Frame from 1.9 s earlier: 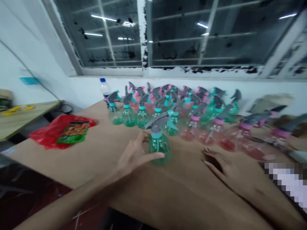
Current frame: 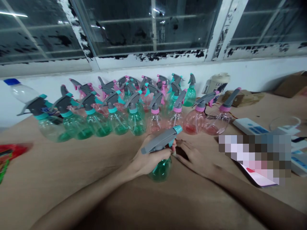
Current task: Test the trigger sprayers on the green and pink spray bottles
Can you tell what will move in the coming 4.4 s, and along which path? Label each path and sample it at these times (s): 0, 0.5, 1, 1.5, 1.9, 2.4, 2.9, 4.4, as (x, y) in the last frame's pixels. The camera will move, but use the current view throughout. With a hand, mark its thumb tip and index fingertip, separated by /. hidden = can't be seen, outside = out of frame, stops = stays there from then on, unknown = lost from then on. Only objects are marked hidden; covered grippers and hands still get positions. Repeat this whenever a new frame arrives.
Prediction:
left hand: (169, 154)/(180, 147) (169, 155)/(175, 149) (170, 150)/(177, 144) (168, 148)/(165, 148) (170, 148)/(173, 142) (180, 147)/(175, 142) (170, 147)/(166, 148) (177, 148)/(176, 130)

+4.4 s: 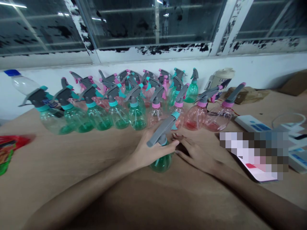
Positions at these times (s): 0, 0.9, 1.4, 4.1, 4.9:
green spray bottle with grey and teal trigger: (161, 145) (161, 145) (165, 147) outside hidden
pink spray bottle with grey and pink trigger: (224, 110) (224, 110) (224, 110) (224, 110) (225, 103)
left hand: (176, 141)/(176, 123) (179, 137)/(176, 131) (179, 149)/(170, 114) (82, 136)/(85, 128) (242, 118)/(236, 105)
right hand: (177, 151)/(172, 137) (176, 151)/(173, 140) (176, 151)/(172, 138) (188, 156)/(182, 146) (271, 155)/(264, 141)

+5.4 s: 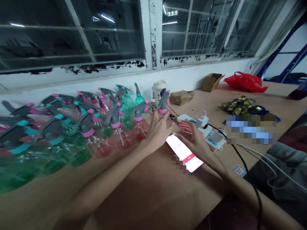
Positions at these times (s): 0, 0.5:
pink spray bottle with grey and pink trigger: (162, 115) (134, 167)
left hand: (173, 124)/(170, 111) (142, 191)/(145, 161)
right hand: (177, 136)/(180, 122) (133, 188)/(139, 152)

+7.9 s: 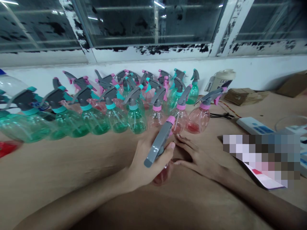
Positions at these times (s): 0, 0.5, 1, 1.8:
left hand: (172, 143)/(170, 141) (171, 143)/(171, 141) (174, 143)/(174, 144) (182, 151)/(176, 130)
right hand: (177, 162)/(175, 142) (177, 162)/(175, 142) (176, 162)/(174, 141) (179, 168)/(172, 148)

